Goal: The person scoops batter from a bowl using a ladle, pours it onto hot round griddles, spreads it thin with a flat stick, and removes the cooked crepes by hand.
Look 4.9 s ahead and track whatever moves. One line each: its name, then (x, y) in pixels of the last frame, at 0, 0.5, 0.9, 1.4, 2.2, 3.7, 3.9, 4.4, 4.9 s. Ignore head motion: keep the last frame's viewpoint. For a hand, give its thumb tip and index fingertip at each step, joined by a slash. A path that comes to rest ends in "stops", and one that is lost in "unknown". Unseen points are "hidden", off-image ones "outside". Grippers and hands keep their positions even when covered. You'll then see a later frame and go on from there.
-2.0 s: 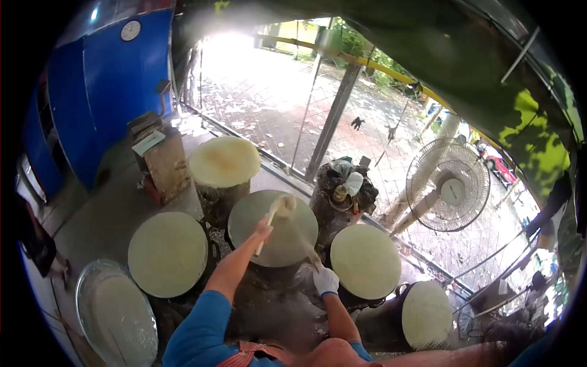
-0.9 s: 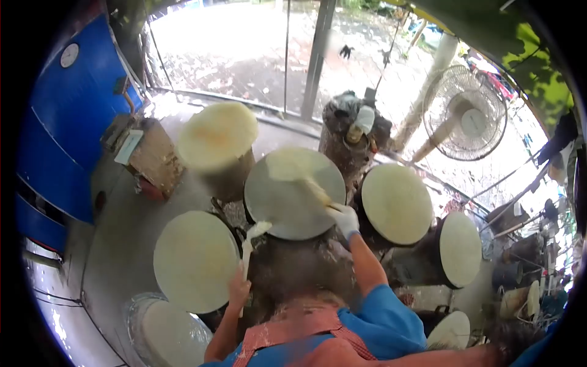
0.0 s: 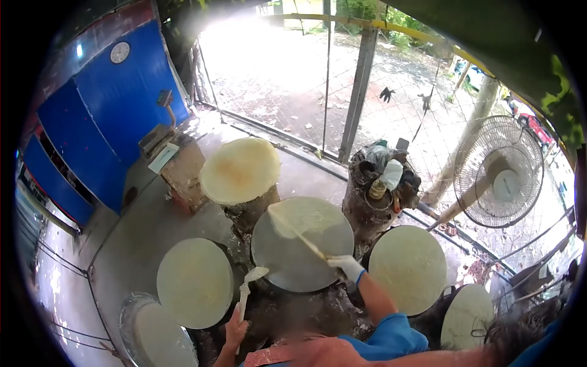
metal ladle with batter-coated handle: (244, 294) (242, 298) (239, 314) (232, 322) (218, 345) (255, 340) (251, 340) (228, 334) (234, 307)
long flat wooden spreading stick: (301, 237) (301, 254) (305, 260) (306, 268) (293, 305) (342, 226) (338, 246) (305, 266) (337, 258)
left hand: (244, 322)/(236, 304) (245, 328)/(237, 312) (243, 346)/(234, 330) (236, 345)/(236, 333) (219, 362)/(220, 349) (249, 361)/(259, 352) (247, 362)/(252, 350) (225, 351)/(225, 343) (232, 317)/(229, 324)
right hand: (332, 263)/(328, 262) (338, 265)/(335, 265) (343, 264)/(338, 265) (352, 263)/(348, 263) (304, 333)/(307, 327) (351, 253)/(353, 251) (339, 269)/(340, 265) (317, 306)/(320, 299) (352, 289)/(354, 286)

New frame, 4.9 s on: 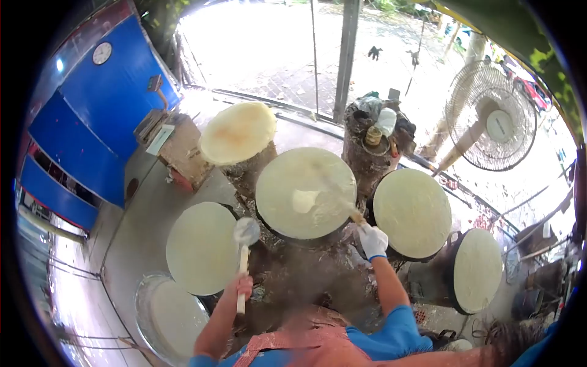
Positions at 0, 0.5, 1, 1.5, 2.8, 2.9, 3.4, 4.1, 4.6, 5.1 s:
metal ladle with batter-coated handle: (244, 260) (282, 228) (274, 280) (363, 358) (365, 358) (368, 352) (395, 340) (401, 344) (415, 358) (421, 351)
long flat wooden spreading stick: (341, 198) (316, 239) (322, 282) outside (414, 365) outside outside hidden hidden hidden
large thin round crepe: (459, 347) (459, 347) (459, 347) (459, 347) outside outside outside hidden hidden outside
left hand: (243, 271)/(241, 278) (292, 237)/(286, 240) (267, 289)/(275, 289) (353, 357)/(359, 363) (358, 359)/(351, 360) (360, 354)/(354, 355) (386, 344)/(386, 340) (392, 347)/(391, 346) (405, 358)/(405, 362) (411, 353)/(407, 360)
right hand: (359, 229)/(361, 227) (332, 271)/(335, 269) (332, 322)/(343, 317) outside outside outside outside unknown

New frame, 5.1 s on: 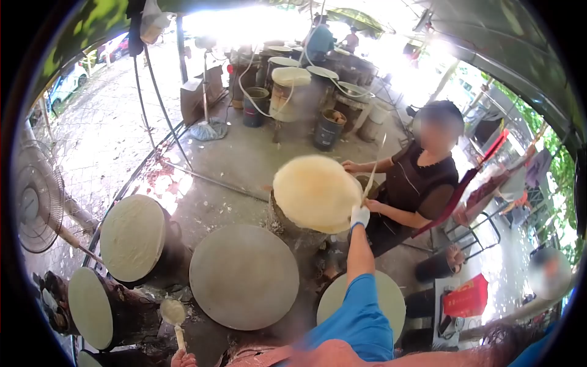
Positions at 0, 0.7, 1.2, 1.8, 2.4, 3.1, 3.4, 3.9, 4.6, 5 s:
metal ladle with batter-coated handle: (179, 334) (124, 312) (108, 257) (101, 267) (82, 308) outside hidden outside hidden hidden
long flat wooden spreading stick: (371, 179) (252, 202) (121, 251) (121, 258) (126, 261) outside hidden outside hidden hidden
left hand: (180, 345)/(185, 352) (129, 316)/(130, 323) (114, 261)/(110, 259) (108, 269)/(106, 269) (84, 325)/(88, 314) outside unknown
right hand: (357, 204)/(359, 205) (274, 235)/(275, 232) (146, 277)/(148, 272) (138, 280)/(144, 275) (146, 280)/(150, 274) outside unknown

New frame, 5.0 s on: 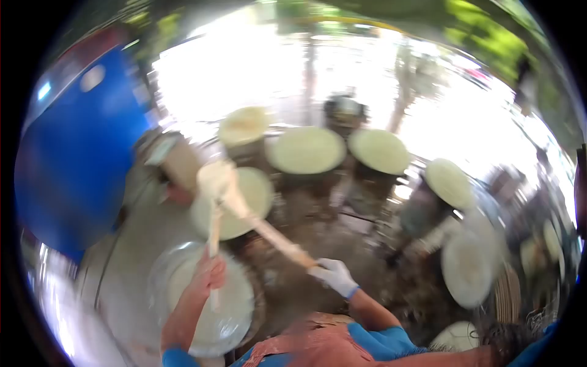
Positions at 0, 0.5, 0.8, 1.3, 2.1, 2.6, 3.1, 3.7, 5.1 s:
metal ladle with batter-coated handle: (215, 225) (438, 240) (473, 258) (492, 242) (443, 224) (447, 226) (427, 226) (418, 228) (394, 223)
long flat wooden spreading stick: (268, 231) (447, 297) (469, 300) (473, 288) (474, 273) (477, 265) (496, 274) (470, 269) (453, 290)
left hand: (218, 255)/(214, 262) (429, 246)/(429, 246) (468, 262)/(469, 259) (478, 247)/(490, 238) (427, 223)/(440, 218) (429, 229)/(440, 223) (411, 234)/(421, 224) (410, 239)/(412, 231) (385, 233)/(387, 224)
right hand: (311, 272)/(312, 271) (431, 337)/(430, 345) (456, 314)/(461, 316) (458, 299)/(457, 304) (461, 280)/(460, 282) (466, 286)/(466, 286) (485, 294)/(483, 293) (470, 293)/(467, 293) (460, 325)/(459, 327)

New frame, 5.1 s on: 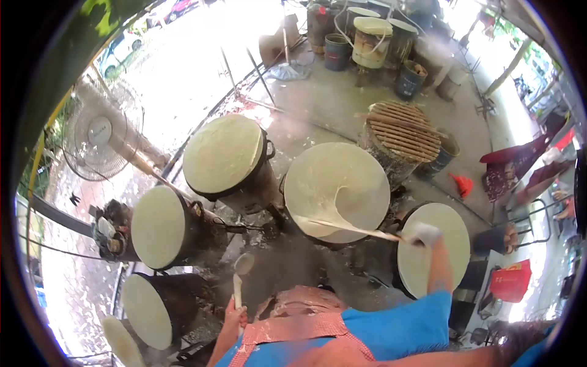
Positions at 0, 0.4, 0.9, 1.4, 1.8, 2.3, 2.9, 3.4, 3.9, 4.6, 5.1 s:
metal ladle with batter-coated handle: (238, 286) (225, 285) (204, 294) (230, 289) (252, 285) (236, 284) (237, 268) (300, 220) (281, 258) (408, 309) (431, 271)
long flat wooden spreading stick: (353, 229) (300, 246) (314, 259) (369, 233) (383, 200) (388, 212) (358, 211) (376, 249) (323, 246) (427, 310) (436, 296)
left hand: (246, 309)/(236, 293) (225, 303)/(225, 289) (200, 319)/(207, 300) (224, 306)/(220, 313) (245, 301)/(244, 301) (233, 299)/(232, 297) (231, 279)/(226, 287) (307, 236)/(301, 228) (278, 263)/(280, 263) (401, 312)/(409, 314) (430, 278)/(425, 276)
right hand: (402, 242)/(403, 242) (308, 277)/(312, 272) (317, 279)/(322, 274) (367, 264)/(367, 265) (382, 236)/(385, 231) (374, 248)/(374, 245) (372, 246)/(374, 240) (372, 271)/(376, 272) (336, 294)/(342, 288) (414, 337)/(420, 330) (421, 329)/(425, 324)

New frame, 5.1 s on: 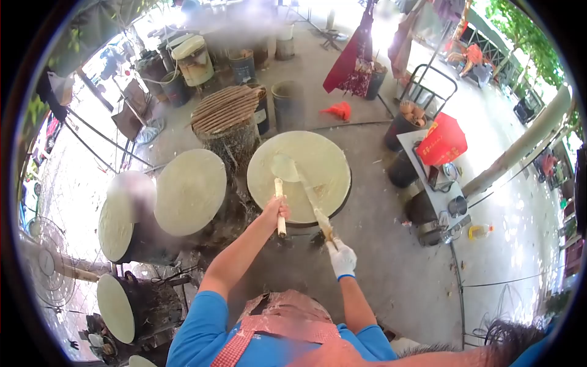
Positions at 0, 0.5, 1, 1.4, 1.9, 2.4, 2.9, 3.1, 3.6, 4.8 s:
metal ladle with batter-coated handle: (280, 190) (243, 213) (203, 251) (203, 279) (178, 294) (139, 297) (137, 293) (142, 297) (127, 297) (96, 270)
long flat wooden spreading stick: (316, 206) (310, 221) (296, 208) (216, 172) (88, 242) (143, 222) (125, 262) (119, 271) (110, 258) (104, 247)
left hand: (285, 196)/(281, 198) (239, 222)/(249, 224) (197, 260)/(204, 256) (197, 289)/(208, 283) (179, 307)/(184, 297) (140, 304)/(144, 304) (140, 299)/(143, 302) (145, 302)/(147, 302) (129, 301)/(130, 302) (98, 271)/(100, 271)
right hand: (331, 245)/(335, 238) (317, 253)/(316, 244) (313, 245)/(317, 239) (242, 187)/(245, 182) (136, 201)/(134, 198) (159, 225)/(163, 218) (139, 239)/(135, 233) (127, 243)/(118, 238) (115, 243)/(112, 237) (116, 242)/(119, 243)

